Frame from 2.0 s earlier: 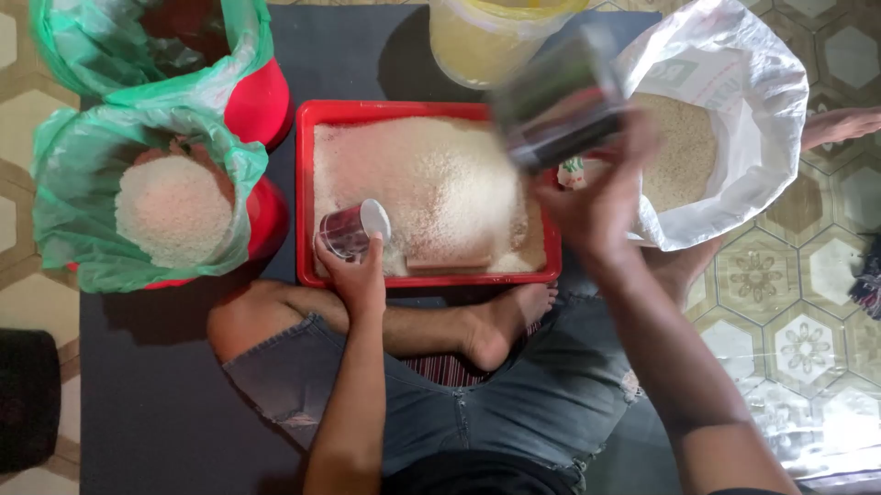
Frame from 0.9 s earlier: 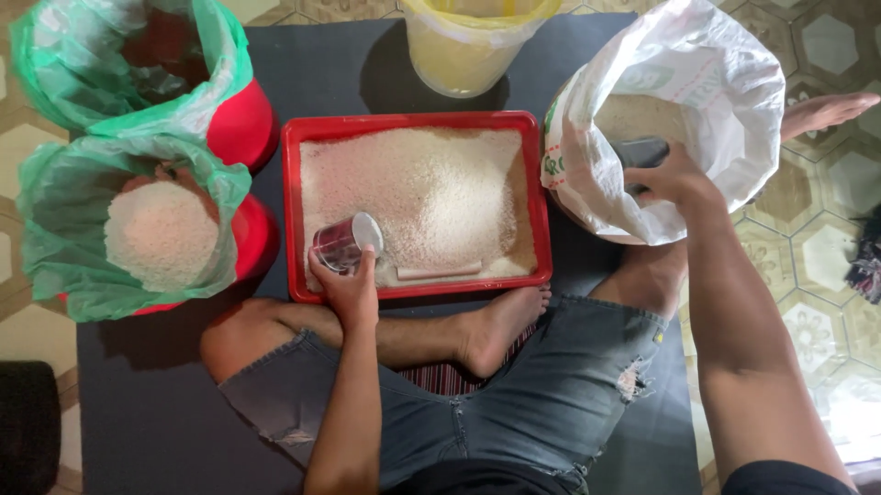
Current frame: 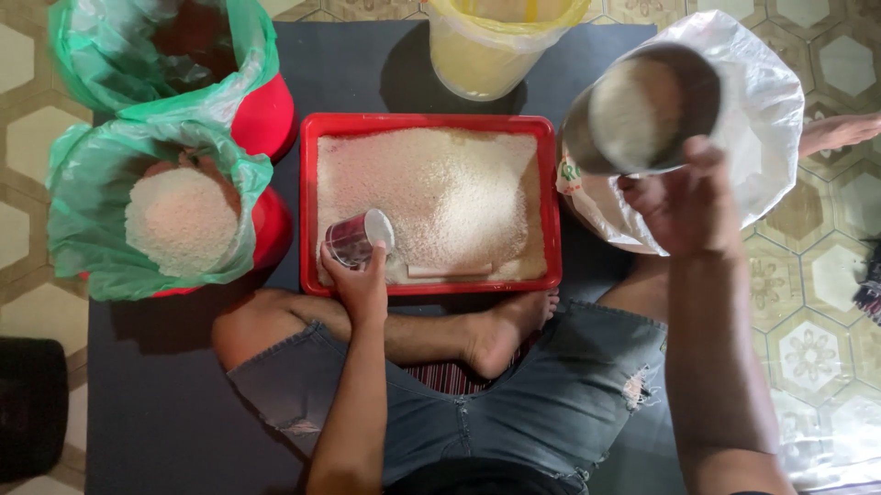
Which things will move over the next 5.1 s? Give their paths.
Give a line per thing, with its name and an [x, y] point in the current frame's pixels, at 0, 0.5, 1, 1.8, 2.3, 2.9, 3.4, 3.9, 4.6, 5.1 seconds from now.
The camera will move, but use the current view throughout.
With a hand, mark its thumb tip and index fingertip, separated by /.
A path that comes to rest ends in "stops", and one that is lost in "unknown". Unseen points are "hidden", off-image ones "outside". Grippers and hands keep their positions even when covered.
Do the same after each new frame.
large steel mug: [643, 110] [518, 156] [497, 157] [487, 151] [521, 207] [528, 208] [538, 208] [533, 206] [507, 180] [522, 164]
small steel cup: [359, 237] [357, 238] [363, 235] [367, 238] [360, 236] [360, 240] [359, 240] [364, 218] [423, 177] [445, 193]
short white plastic pipe: [450, 268] [450, 268] [450, 268] [450, 268] hidden hidden hidden hidden hidden [431, 208]
left hand: [376, 243]/[323, 242] [384, 246]/[326, 244] [398, 250]/[333, 238] [401, 257]/[335, 234] [396, 253]/[325, 236] [390, 257]/[321, 239] [392, 254]/[322, 237] [393, 234]/[328, 214] [436, 201]/[435, 189] [437, 225]/[437, 204]
right hand: [688, 146]/[646, 112] [498, 187]/[573, 136] [477, 209]/[542, 137] [483, 207]/[522, 143] [500, 235]/[570, 205] [525, 227]/[560, 194] [538, 227]/[564, 189] [494, 231]/[570, 212] [499, 195]/[531, 195] [495, 195]/[575, 167]

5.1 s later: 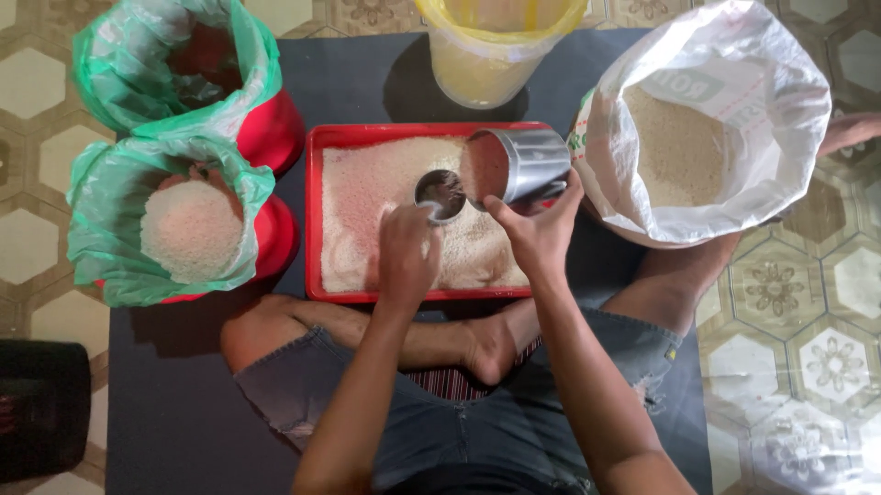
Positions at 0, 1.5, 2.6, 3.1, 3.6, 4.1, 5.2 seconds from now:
large steel mug: [516, 165] [505, 157] [496, 153] [498, 151] [494, 152] [491, 144] [525, 223]
short white plastic pipe: [429, 210] [359, 234] [354, 247] [358, 238] stops
left hand: [436, 227]/[435, 207] [340, 234]/[335, 230] [368, 272]/[348, 251] [374, 272]/[351, 245] [375, 276]/[356, 247] stops
right hand: [488, 196]/[570, 168] [475, 207]/[562, 153] [465, 207]/[554, 138] [464, 209]/[554, 133] [467, 214]/[552, 132] [467, 208]/[551, 121] [504, 243]/[563, 225]

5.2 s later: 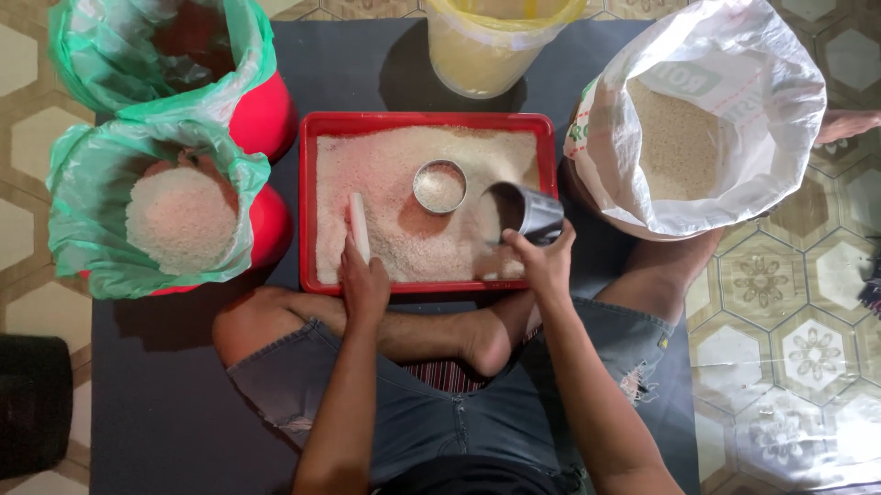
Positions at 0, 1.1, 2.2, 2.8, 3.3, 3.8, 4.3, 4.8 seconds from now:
large steel mug: [523, 214] [524, 162] [502, 163] [551, 220] [545, 221] stops
short white plastic pipe: [359, 228] [357, 229] [380, 223] [448, 204] [438, 173] [434, 164] [441, 206] [449, 263]
left hand: [372, 265]/[351, 232] [372, 263]/[349, 235] [376, 251]/[368, 230] [428, 229]/[423, 207] [414, 195]/[412, 175] [413, 182]/[406, 167] [420, 225]/[415, 204] [433, 278]/[434, 258]
right hand: [502, 235]/[560, 217] [499, 210]/[574, 154] [477, 218]/[566, 167] [519, 249]/[598, 230] [514, 250]/[589, 230] [516, 249]/[592, 230] [514, 255]/[584, 235] [518, 253]/[587, 236]

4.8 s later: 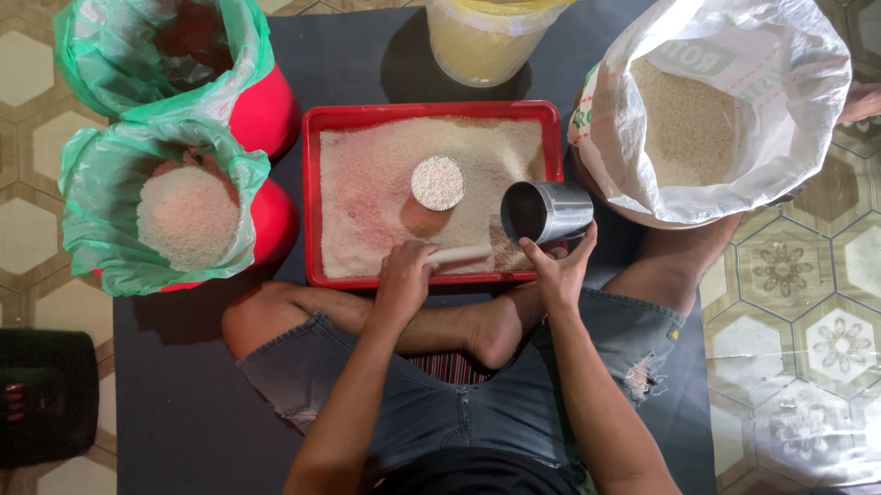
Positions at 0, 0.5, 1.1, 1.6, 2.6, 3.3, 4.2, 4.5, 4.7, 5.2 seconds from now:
large steel mug: [548, 213] [548, 210] [541, 212] [541, 211] [532, 216] [530, 216] [530, 216] [531, 216] [532, 215] [539, 214]
small steel cup: [436, 183] [436, 183] [423, 183] [188, 142] [151, 169] [100, 149] [72, 150] [118, 167] [150, 175] [335, 210]
left hand: [437, 269]/[438, 250] [447, 227]/[402, 188] [449, 206]/[401, 156] [197, 141]/[94, 121] [91, 158]/[117, 145] [6, 137]/[56, 121] outside/[19, 119] [40, 158]/[81, 146] [84, 165]/[119, 164] [309, 186]/[311, 189]
right hand: [522, 242]/[594, 223] [523, 241]/[594, 225] [520, 241]/[592, 218] [519, 237]/[587, 217] [510, 239]/[576, 219] [510, 240]/[576, 220] [509, 240]/[577, 220] [510, 240]/[578, 220] [510, 240]/[577, 220] [506, 244]/[587, 220]

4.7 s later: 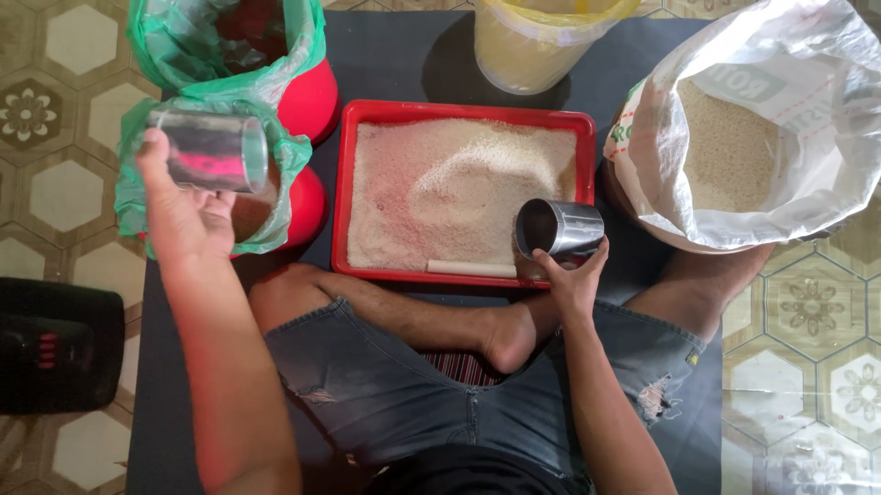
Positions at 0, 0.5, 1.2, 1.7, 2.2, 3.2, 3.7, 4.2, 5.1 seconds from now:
large steel mug: [560, 228] [568, 227] [558, 219] [524, 215] [568, 186] [536, 185] [553, 170] [552, 165] [543, 167]
small steel cup: [207, 151] [370, 203] [409, 229] [460, 216] [431, 182] [459, 199] [473, 193] stops
left hand: [151, 136]/[179, 138] [350, 177]/[349, 180] [439, 249]/[380, 213] [489, 226]/[437, 208] [464, 195]/[402, 172] [465, 213]/[442, 195] [485, 217]/[496, 205] [481, 225]/[483, 212] [448, 273]/[439, 257]
right hand: [536, 250]/[606, 237] [530, 254]/[615, 239] [517, 246]/[596, 222] [492, 242]/[561, 211] [544, 201]/[611, 208] [540, 199]/[553, 198] [539, 188]/[593, 173] [528, 191]/[606, 167] [521, 199]/[604, 166]

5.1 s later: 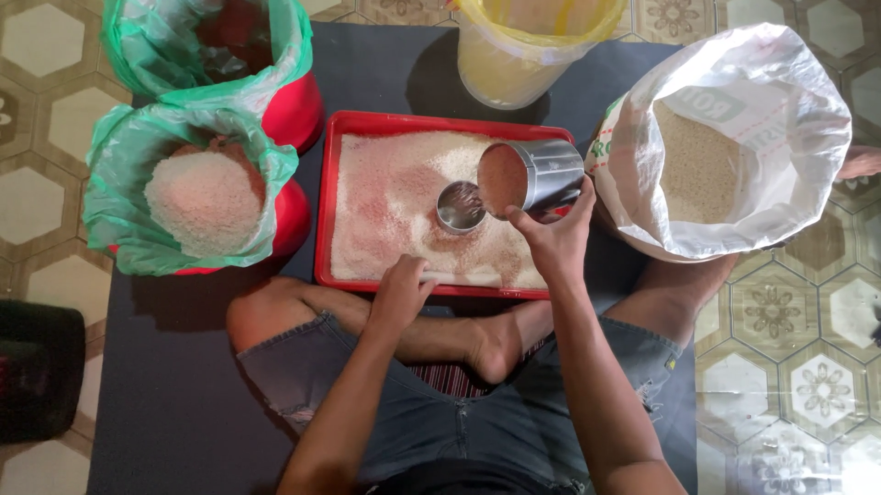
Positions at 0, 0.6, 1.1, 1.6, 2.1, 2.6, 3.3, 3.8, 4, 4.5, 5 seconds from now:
large steel mug: [531, 177] [529, 180] [531, 174] [534, 174] [537, 170] [535, 171] [536, 168] [533, 166] [536, 164] [543, 162] [543, 158]
short white plastic pipe: [454, 279] [454, 269] [451, 261] [432, 244] [402, 226] [387, 245] stops
left hand: [435, 282]/[426, 266] [433, 276]/[432, 257] [425, 270]/[425, 248] [418, 259]/[411, 241] [406, 251]/[394, 237] [404, 256]/[381, 243] [401, 259]/[381, 247] [405, 256]/[382, 244] stops
right hand: [510, 208]/[588, 177] [506, 214]/[585, 179] [506, 215]/[590, 176] [510, 213]/[596, 175] [509, 216]/[597, 172] [506, 219]/[593, 173] [507, 221]/[599, 167] [504, 218]/[592, 160] [505, 216]/[599, 156] [511, 216]/[607, 158] [510, 210]/[611, 154]

